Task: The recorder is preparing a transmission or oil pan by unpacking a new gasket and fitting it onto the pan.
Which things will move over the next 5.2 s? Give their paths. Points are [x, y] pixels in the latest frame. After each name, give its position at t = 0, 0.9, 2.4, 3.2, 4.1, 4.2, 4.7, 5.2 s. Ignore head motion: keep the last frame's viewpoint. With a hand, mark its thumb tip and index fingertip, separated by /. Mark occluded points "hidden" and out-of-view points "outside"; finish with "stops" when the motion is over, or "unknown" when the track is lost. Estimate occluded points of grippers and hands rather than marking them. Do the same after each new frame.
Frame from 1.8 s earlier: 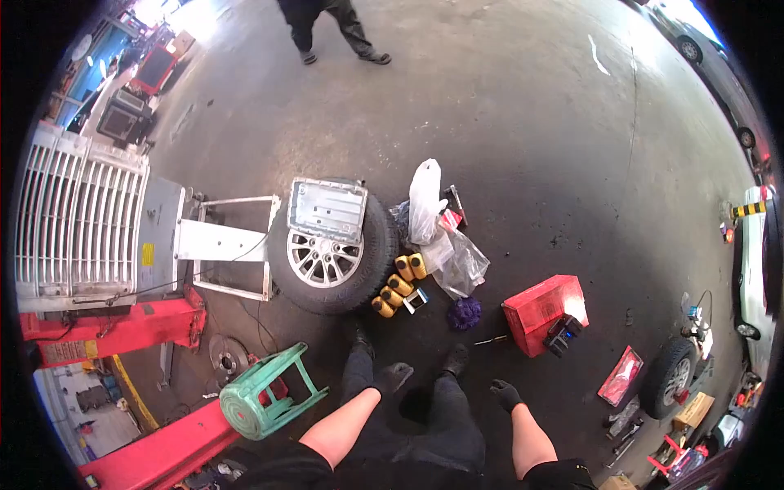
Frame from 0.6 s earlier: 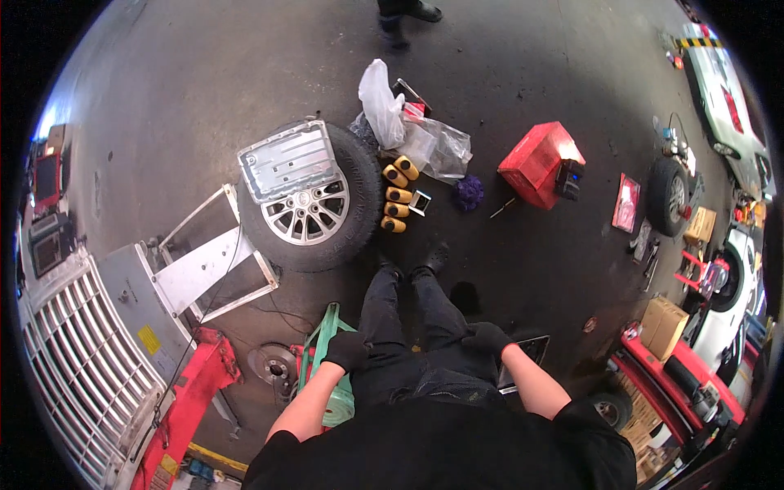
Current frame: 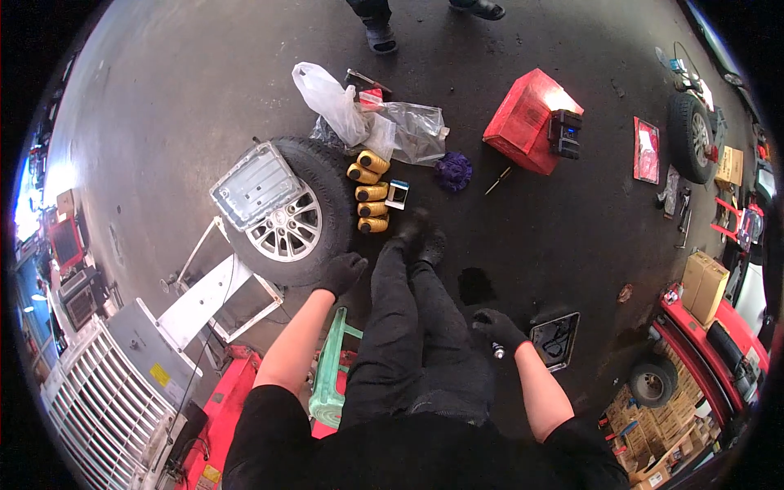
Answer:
clear plastic bag: [414, 130] [414, 130] [442, 100] [409, 109] stops
left hand: [366, 262]/[360, 262] [346, 173]/[341, 167] [358, 177]/[352, 163] [360, 161]/[358, 156] [324, 230]/[332, 228] [324, 238]/[332, 236] [341, 252]/[349, 252] [353, 267]/[356, 266]
right hand: [472, 331]/[472, 319] [454, 222]/[456, 216] [424, 111]/[427, 105] [430, 220]/[443, 203] [350, 256]/[355, 246] [337, 257]/[342, 246] [344, 270]/[353, 258] [346, 294]/[354, 282]

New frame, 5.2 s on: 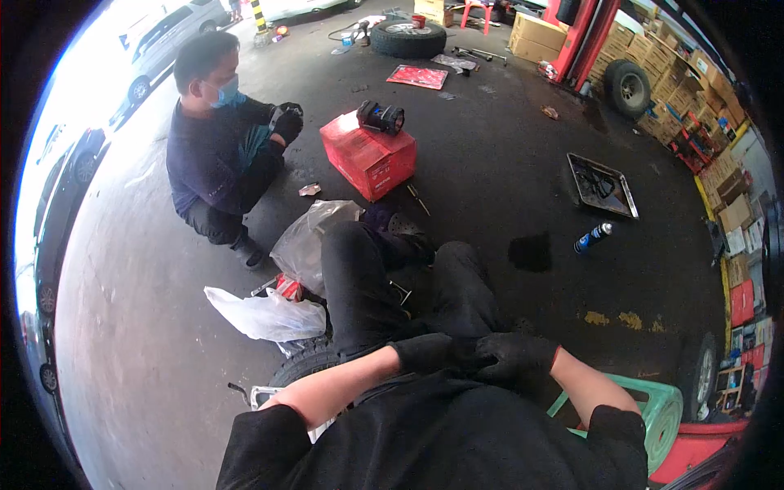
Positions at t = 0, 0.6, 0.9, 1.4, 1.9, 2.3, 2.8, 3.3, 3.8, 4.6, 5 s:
left hand: [452, 361]/[455, 359] [351, 404]/[348, 400] [364, 445]/[367, 441] [363, 436]/[364, 429] [372, 413]/[369, 410] [359, 415]/[354, 421] [324, 361]/[326, 349] [321, 336]/[320, 332] [320, 336]/[320, 333] [325, 341]/[322, 342] [326, 341]/[320, 345]
right hand: [484, 377]/[472, 364] [448, 362]/[438, 356] [455, 366]/[450, 361] [461, 370]/[453, 364] [487, 369]/[483, 364] [466, 339]/[458, 332] [361, 281]/[343, 269] [343, 289]/[324, 270] [345, 270]/[324, 251] [430, 224]/[406, 212] [452, 259]/[441, 249]

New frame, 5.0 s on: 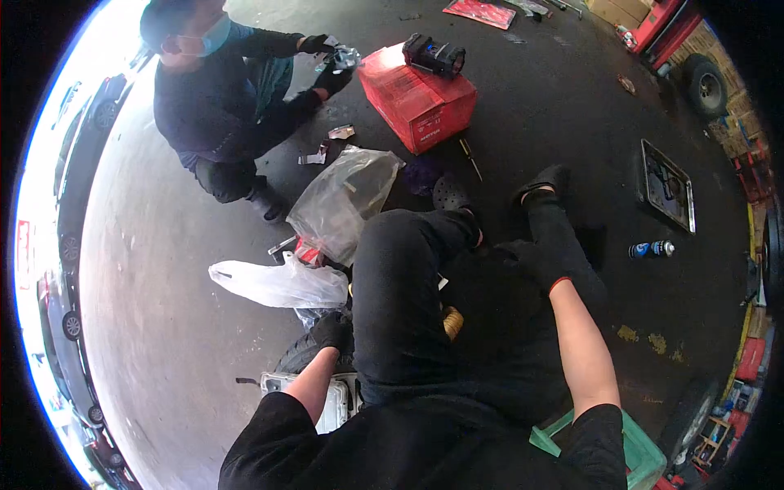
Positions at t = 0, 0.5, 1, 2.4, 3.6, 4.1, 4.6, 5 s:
left hand: [346, 316]/[340, 317] [343, 319]/[340, 316] [339, 201]/[346, 193] [413, 182]/[401, 179] [413, 184]/[395, 188] [406, 186]/[393, 178] [403, 193]/[403, 182] [379, 186]/[382, 190]
right hand: [503, 260]/[493, 243] [498, 269]/[492, 255] [513, 241]/[503, 224] [537, 227]/[538, 216] [532, 228]/[532, 220] [529, 222]/[524, 214] [526, 201]/[524, 190] [498, 207]/[494, 203]

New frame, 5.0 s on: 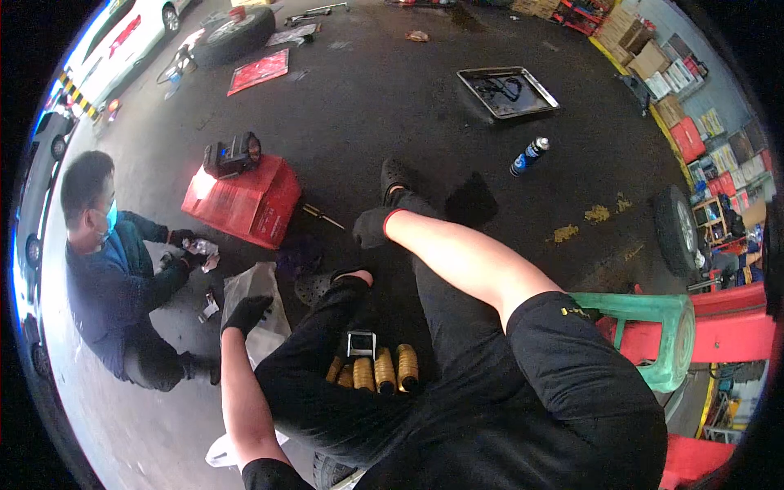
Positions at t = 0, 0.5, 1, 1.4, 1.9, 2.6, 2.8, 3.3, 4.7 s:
left hand: [267, 302]/[273, 301] [275, 296]/[270, 285] [265, 295]/[264, 286] [273, 300]/[278, 297] [277, 299]/[278, 300] [270, 295]/[261, 274] [271, 295]/[261, 276] [272, 302]/[269, 291] [282, 300]/[275, 319]
right hand: [367, 244]/[363, 241] [380, 237]/[381, 235] [392, 240]/[384, 237] [393, 236]/[385, 234] [392, 237]/[385, 236] [388, 239]/[380, 237] [388, 240]/[380, 237] [389, 238]/[382, 236] [394, 235]/[387, 233]

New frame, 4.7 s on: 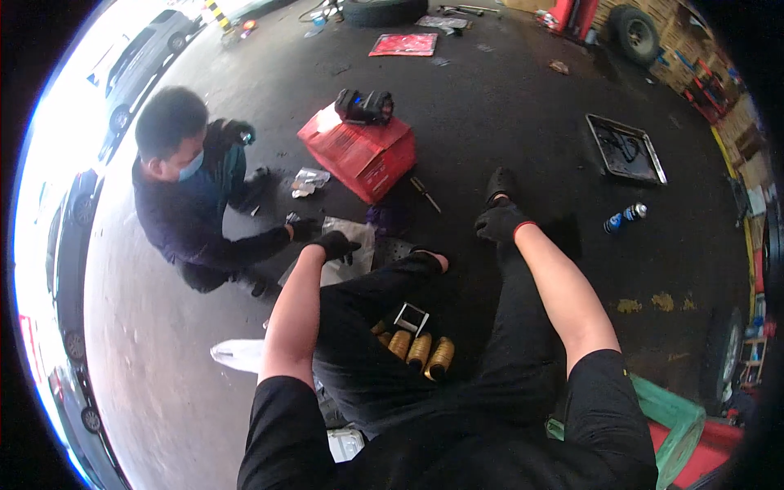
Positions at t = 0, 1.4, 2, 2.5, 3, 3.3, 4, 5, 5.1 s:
left hand: [360, 248]/[345, 261] [362, 248]/[353, 253] [362, 247]/[352, 255] [361, 247]/[350, 255] [363, 245]/[352, 257] [362, 244]/[351, 257] [358, 241]/[347, 257] [341, 230]/[348, 235] [322, 225]/[332, 223]

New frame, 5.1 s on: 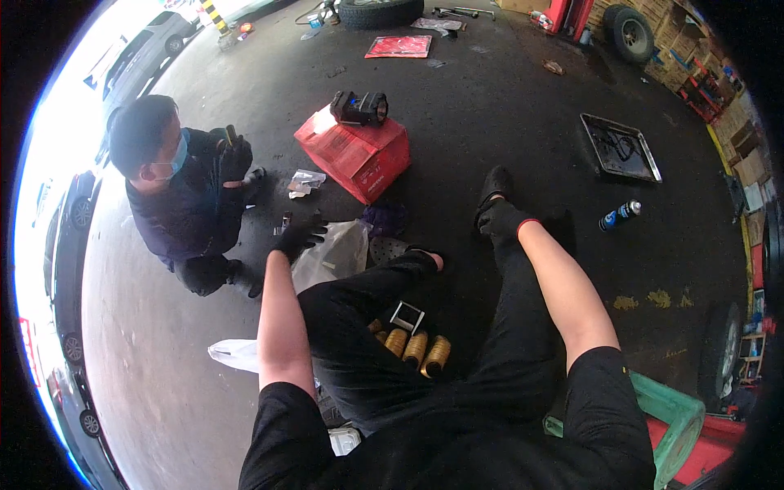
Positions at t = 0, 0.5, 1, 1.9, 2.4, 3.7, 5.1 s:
red flat gasket package: [398, 47] [398, 47] [398, 47] [398, 47] [398, 47] [383, 36] outside
left hand: [318, 225]/[329, 223] [347, 335]/[350, 328] [368, 369]/[361, 361] [363, 375]/[351, 371] [373, 283]/[372, 285] outside [488, 5]/[467, 17]
right hand: [488, 237]/[483, 231] [504, 207]/[501, 201] [461, 225]/[459, 219] [501, 200]/[501, 206] [530, 139]/[530, 148] [415, 64]/[415, 51] [487, 3]/[480, 17]

